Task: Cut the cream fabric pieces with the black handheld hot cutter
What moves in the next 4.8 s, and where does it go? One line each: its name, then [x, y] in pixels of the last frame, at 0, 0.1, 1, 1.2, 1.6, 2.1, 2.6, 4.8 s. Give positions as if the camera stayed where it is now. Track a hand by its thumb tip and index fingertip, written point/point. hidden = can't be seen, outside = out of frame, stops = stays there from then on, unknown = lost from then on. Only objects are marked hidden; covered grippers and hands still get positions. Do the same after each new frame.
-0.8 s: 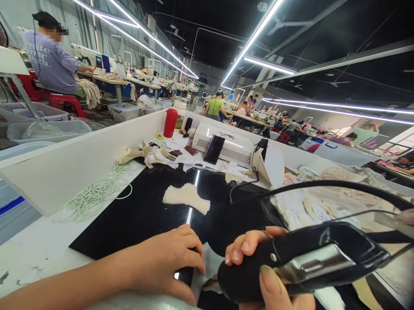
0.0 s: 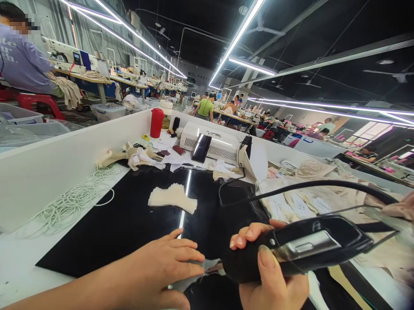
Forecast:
black handheld hot cutter: [294, 249] [295, 249] [309, 248] [309, 247] [305, 225] [345, 225] stops
sheer gray fabric piece: [197, 274] [198, 274] [199, 272] [196, 273] [193, 264] [189, 250] [178, 211] hidden
left hand: outside/[213, 277] outside/[213, 277] outside/[212, 280] [189, 289]/[206, 265] [180, 262]/[184, 258] [182, 252]/[182, 248] [175, 215]/[177, 198] [250, 306]/[249, 296]
right hand: [259, 239]/[271, 224] [260, 239]/[272, 224] [271, 234]/[286, 226] [269, 231]/[284, 223] [289, 234]/[312, 224] unknown

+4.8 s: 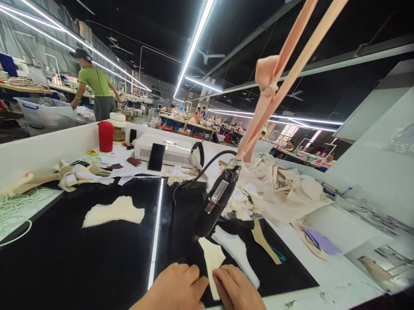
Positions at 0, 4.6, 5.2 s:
left hand: [199, 297]/[197, 288] outside outside/[157, 294]
right hand: [218, 276]/[211, 278] outside outside

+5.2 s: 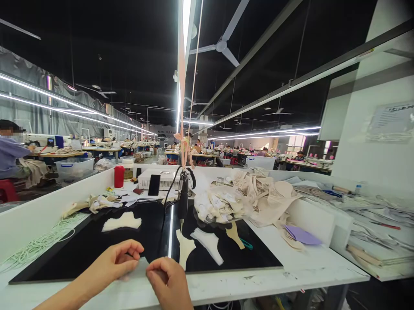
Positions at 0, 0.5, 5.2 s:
left hand: [143, 264]/[144, 254] [130, 261]/[137, 252] unknown
right hand: [149, 276]/[144, 276] [145, 266]/[139, 269] [230, 274]/[220, 271]

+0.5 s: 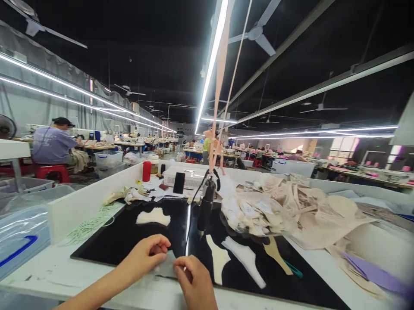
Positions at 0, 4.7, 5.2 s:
right hand: [178, 267]/[172, 269] [272, 298]/[258, 290] [273, 303]/[258, 286]

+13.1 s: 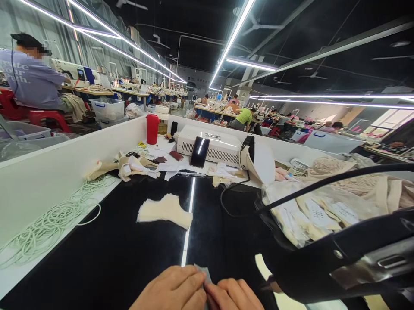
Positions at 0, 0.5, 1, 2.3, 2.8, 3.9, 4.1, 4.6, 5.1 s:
black handheld hot cutter: [349, 263] [349, 263] [365, 244] [283, 243] [275, 240] outside outside outside outside
sheer gray fabric piece: hidden [203, 277] [212, 300] [212, 299] [210, 298] outside outside [204, 292] [203, 292]

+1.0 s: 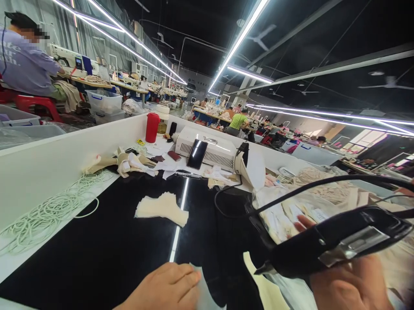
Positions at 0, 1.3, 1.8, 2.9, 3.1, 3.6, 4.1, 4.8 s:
black handheld hot cutter: [336, 244] [272, 240] [265, 237] outside outside [339, 304] [346, 306] [352, 309]
sheer gray fabric piece: [204, 293] [204, 291] [203, 290] [209, 306] [210, 304] [197, 285] stops
left hand: [198, 300]/[196, 295] [197, 293]/[196, 296] [201, 295]/[196, 294] outside/[202, 300] outside/[204, 299] outside outside outside
right hand: [319, 250]/[312, 224] [246, 234]/[256, 220] [241, 230]/[251, 217] outside/[337, 276] outside/[331, 275] [324, 295]/[314, 267] [328, 301]/[317, 268] [333, 306]/[321, 270]

